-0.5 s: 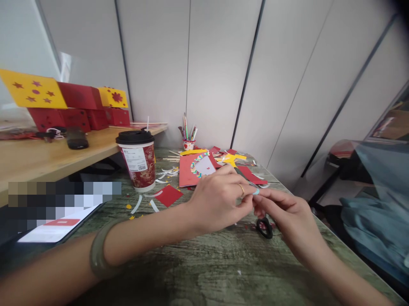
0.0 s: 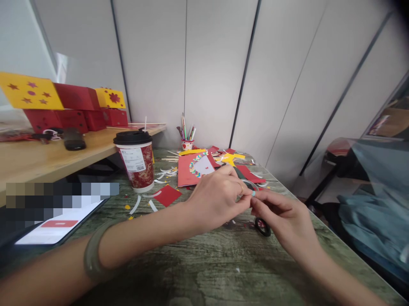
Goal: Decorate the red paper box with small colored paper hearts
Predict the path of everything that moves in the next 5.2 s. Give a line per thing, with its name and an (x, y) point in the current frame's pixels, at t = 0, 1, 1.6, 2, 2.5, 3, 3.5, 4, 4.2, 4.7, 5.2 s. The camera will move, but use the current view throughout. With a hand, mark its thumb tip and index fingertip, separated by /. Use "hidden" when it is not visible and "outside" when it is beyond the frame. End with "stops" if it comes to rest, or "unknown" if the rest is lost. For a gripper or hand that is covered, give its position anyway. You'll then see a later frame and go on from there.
small red paper box: (215, 205) (215, 205) (215, 205) (215, 205) (215, 205) (214, 188) (228, 187) (232, 187) (232, 187) (233, 191) (236, 189)
light blue paper heart: (253, 194) (250, 193) (250, 190) (246, 189) (250, 191) (232, 204) (236, 193) (240, 194) (241, 194) (243, 197) (244, 192)
left hand: (249, 195)/(247, 205) (225, 166)/(224, 170) (251, 182)/(242, 190) (239, 191)/(241, 184) (235, 193)/(235, 175) (224, 179)/(218, 175) (236, 173)/(224, 170) (241, 178)/(224, 163) (241, 177)/(225, 164) (243, 179)/(228, 168) (244, 167)/(240, 174)
right hand: (251, 201)/(242, 200) (250, 199)/(247, 202) (254, 200)/(251, 196) (255, 199)/(250, 189) (252, 195)/(253, 201) (237, 208)/(238, 213) (238, 194)/(239, 202) (242, 197)/(244, 204) (244, 199)/(244, 204) (247, 202)/(251, 208) (252, 199)/(248, 195)

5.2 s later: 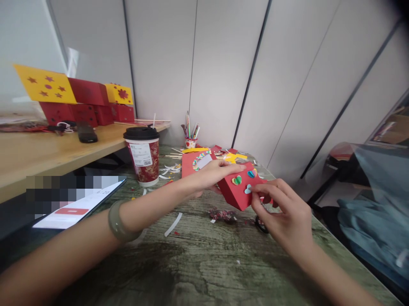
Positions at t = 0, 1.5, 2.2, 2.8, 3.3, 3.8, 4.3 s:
small red paper box: (240, 186) (239, 182) (238, 180) (239, 181) (244, 185) (240, 175) (235, 183)
light blue paper heart: (248, 190) (246, 193) (244, 190) (248, 188) (248, 195) (244, 185) (240, 193)
left hand: (249, 165)/(244, 172) (246, 171)/(236, 159) (244, 170)/(233, 159) (244, 167)/(237, 165) (251, 169)/(247, 167) (244, 162)/(236, 157) (246, 172)/(238, 161)
right hand: (255, 196)/(252, 193) (254, 194)/(251, 194) (250, 189)/(250, 194) (253, 191)/(255, 186) (247, 192)/(258, 169) (256, 199)/(249, 192) (246, 198)/(243, 192)

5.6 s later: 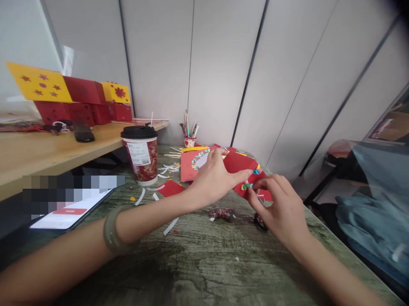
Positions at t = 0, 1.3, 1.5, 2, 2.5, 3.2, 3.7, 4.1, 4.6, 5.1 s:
small red paper box: (244, 173) (244, 169) (244, 169) (247, 170) (247, 171) (237, 177) (240, 175) (224, 177) (213, 186) (214, 185)
light blue paper heart: hidden (254, 177) (254, 178) (257, 176) (256, 178) (245, 184) (244, 184) (223, 191) (212, 196) (213, 196)
left hand: (250, 171)/(230, 153) (243, 161)/(229, 150) (244, 161)/(229, 151) (246, 161)/(231, 151) (246, 160)/(230, 151) (243, 162)/(234, 157) (242, 160)/(234, 155) (233, 178)/(231, 159) (221, 167)/(220, 167) (211, 188)/(219, 170)
right hand: (252, 190)/(256, 191) (263, 185)/(261, 178) (261, 186)/(259, 178) (261, 184)/(261, 175) (262, 186)/(260, 178) (257, 187)/(255, 178) (258, 195)/(247, 183) (262, 187)/(256, 172) (253, 183)/(248, 181) (229, 194)/(231, 196)

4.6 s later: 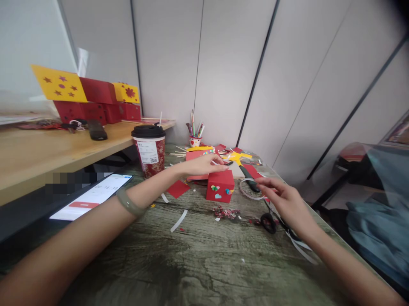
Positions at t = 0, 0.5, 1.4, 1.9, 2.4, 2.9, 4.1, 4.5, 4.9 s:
small red paper box: (220, 186) (221, 185) (241, 164) (247, 163) (246, 165) (246, 167) (224, 191) stops
left hand: (228, 168)/(226, 168) (218, 189)/(226, 171) (242, 180)/(243, 145) (251, 180)/(245, 145) (252, 182)/(242, 148) (253, 184)/(241, 150) (231, 197)/(239, 176) (232, 200)/(238, 177) (233, 200)/(237, 177)
right hand: (261, 185)/(255, 182) (235, 195)/(237, 197) (254, 185)/(253, 181) (266, 182)/(266, 178) (267, 182)/(266, 179) (267, 183)/(265, 181) (241, 202)/(233, 185) (240, 202)/(233, 185) (238, 198)/(234, 186)

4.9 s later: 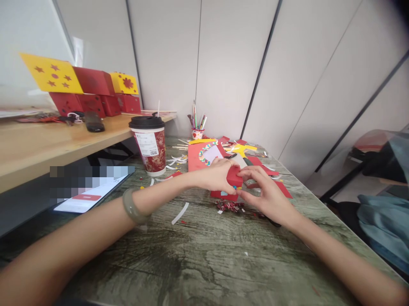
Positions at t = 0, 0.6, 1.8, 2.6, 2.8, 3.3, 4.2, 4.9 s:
left hand: (237, 193)/(241, 169) (238, 190)/(239, 169) (233, 193)/(240, 169) (235, 193)/(239, 168) (235, 193)/(239, 168) (235, 193)/(240, 168) (251, 179)/(249, 180) (234, 158)/(234, 162)
right hand: (241, 191)/(237, 178) (241, 191)/(237, 178) (241, 191)/(236, 177) (242, 192)/(235, 178) (242, 192)/(235, 177) (243, 192)/(235, 178) (250, 180)/(250, 186) (253, 178)/(250, 185)

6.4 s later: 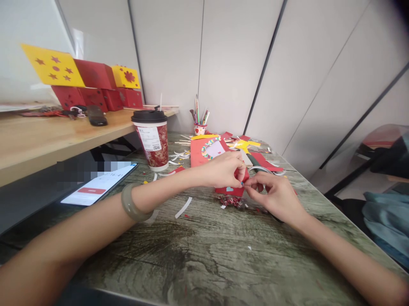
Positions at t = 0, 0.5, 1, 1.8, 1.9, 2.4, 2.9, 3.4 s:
small red paper box: (231, 184) (231, 184) (231, 184) (231, 184) (231, 184) (232, 177) (238, 174) (244, 170)
light blue paper heart: (229, 190) (229, 190) (229, 190) (229, 190) (229, 190) (230, 188) (236, 182) (240, 178)
left hand: (239, 182)/(239, 184) (239, 183)/(239, 184) (240, 183)/(239, 183) (250, 169)/(244, 172) (248, 158)/(243, 161) (234, 174)/(235, 159) (237, 164)/(239, 156) (230, 152)/(232, 151)
right hand: (248, 187)/(245, 190) (248, 187)/(246, 190) (250, 187)/(249, 191) (266, 177)/(263, 183) (271, 172)/(267, 179) (269, 170)/(265, 172) (253, 186)/(250, 164) (251, 183)/(253, 164)

